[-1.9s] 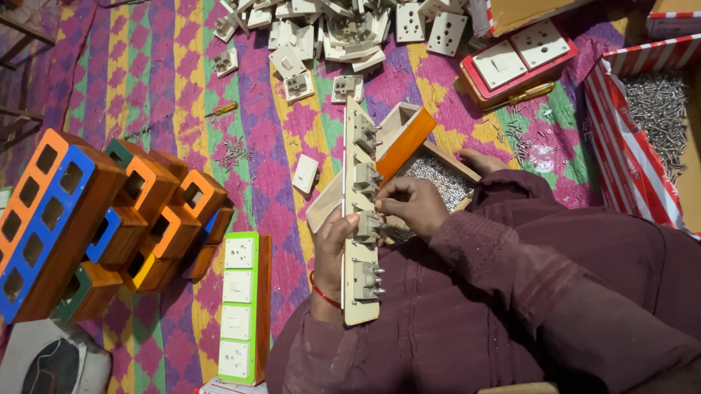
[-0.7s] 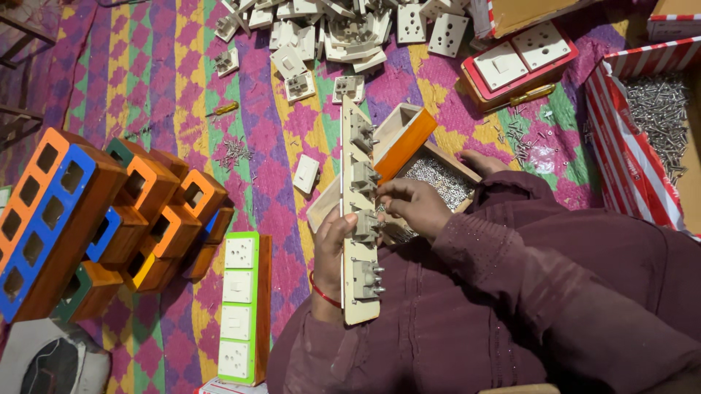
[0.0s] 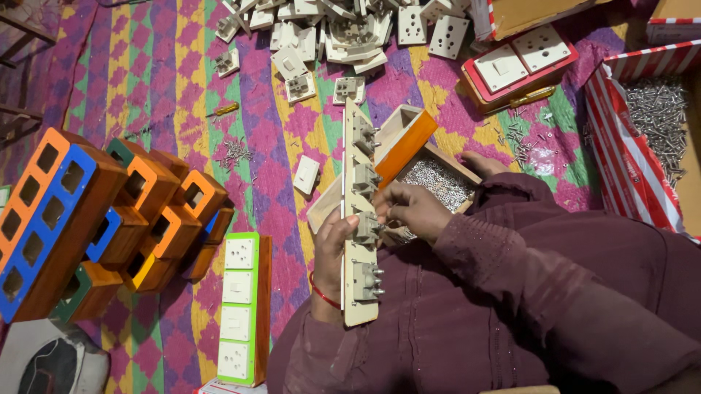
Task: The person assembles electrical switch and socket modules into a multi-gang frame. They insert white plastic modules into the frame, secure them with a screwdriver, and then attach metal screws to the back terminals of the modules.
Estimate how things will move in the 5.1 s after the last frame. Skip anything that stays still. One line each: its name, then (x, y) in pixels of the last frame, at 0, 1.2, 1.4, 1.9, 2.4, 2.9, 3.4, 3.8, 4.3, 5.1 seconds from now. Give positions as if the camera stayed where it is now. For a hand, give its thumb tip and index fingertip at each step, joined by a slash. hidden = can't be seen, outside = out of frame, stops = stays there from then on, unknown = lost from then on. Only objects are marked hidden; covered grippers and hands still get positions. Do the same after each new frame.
white switchboard panel with modules: (359, 210) (360, 211) (373, 213) (394, 200) (367, 192) (371, 194) (372, 198) (381, 199) stops
left hand: (350, 217)/(366, 205) (356, 218)/(368, 202) (376, 223)/(381, 200) (396, 243)/(388, 190) (366, 236)/(358, 187) (368, 236)/(361, 187) (371, 234)/(365, 188) (376, 233)/(371, 192) stops
right hand: (388, 212)/(378, 204) (388, 196)/(383, 185) (387, 180)/(402, 159) (401, 169)/(420, 144) (433, 206)/(428, 196) (429, 207)/(425, 203) (402, 176)/(403, 175) (388, 187)/(386, 186) (388, 186)/(384, 186) (402, 193)/(389, 186)

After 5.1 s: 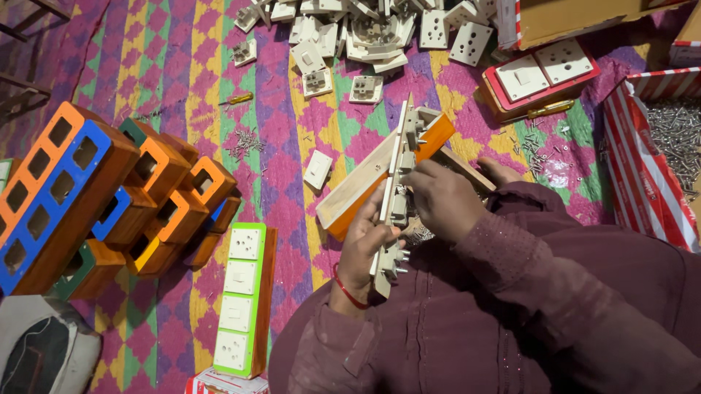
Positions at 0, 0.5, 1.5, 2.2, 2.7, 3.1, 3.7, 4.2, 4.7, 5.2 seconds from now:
right hand: (418, 191)/(406, 184) (419, 195)/(408, 184) (451, 203)/(446, 201) (442, 188)/(439, 186) (451, 196)/(445, 188) (449, 200)/(448, 198) (414, 176)/(416, 171) (403, 188)/(407, 185) (404, 187)/(405, 183) (409, 185)/(402, 177)

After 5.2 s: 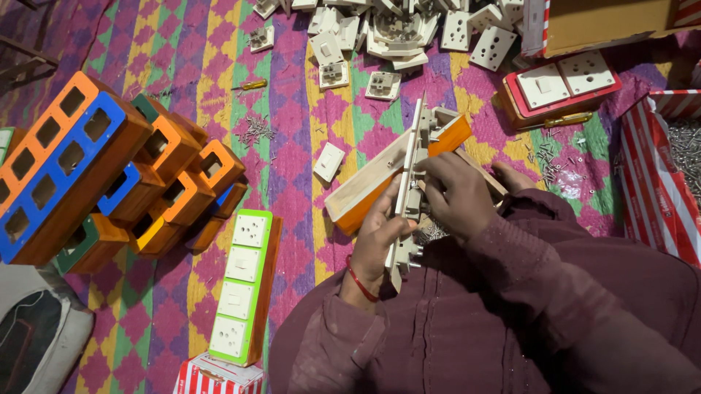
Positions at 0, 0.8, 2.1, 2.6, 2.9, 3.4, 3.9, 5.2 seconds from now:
white switchboard panel with modules: (409, 190) (410, 191) (426, 172) stops
left hand: (404, 221)/(401, 179) (404, 222)/(402, 177) (421, 226)/(412, 192) (419, 224)/(413, 190) stops
right hand: (426, 181)/(419, 172) (440, 169)/(439, 147) (458, 202)/(456, 199) (463, 194)/(461, 192) (461, 180)/(461, 178) (428, 187)/(423, 178) (424, 195)/(427, 183) (425, 194)/(426, 182)

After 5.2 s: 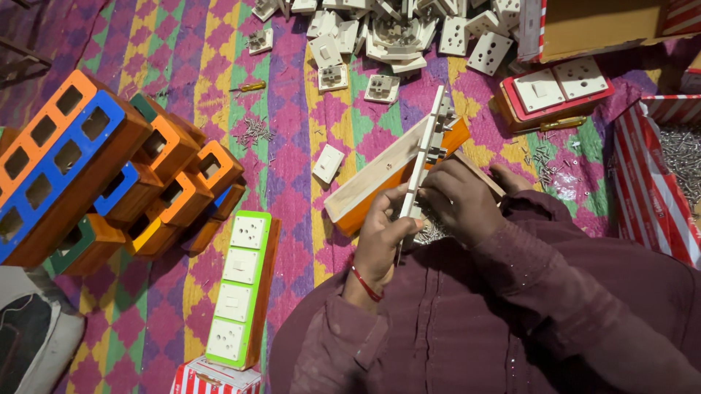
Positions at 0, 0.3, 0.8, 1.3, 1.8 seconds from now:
right hand: (423, 195)/(425, 183) (422, 195)/(423, 185) (431, 197)/(427, 180) (432, 204)/(425, 180) (435, 206)/(426, 185)

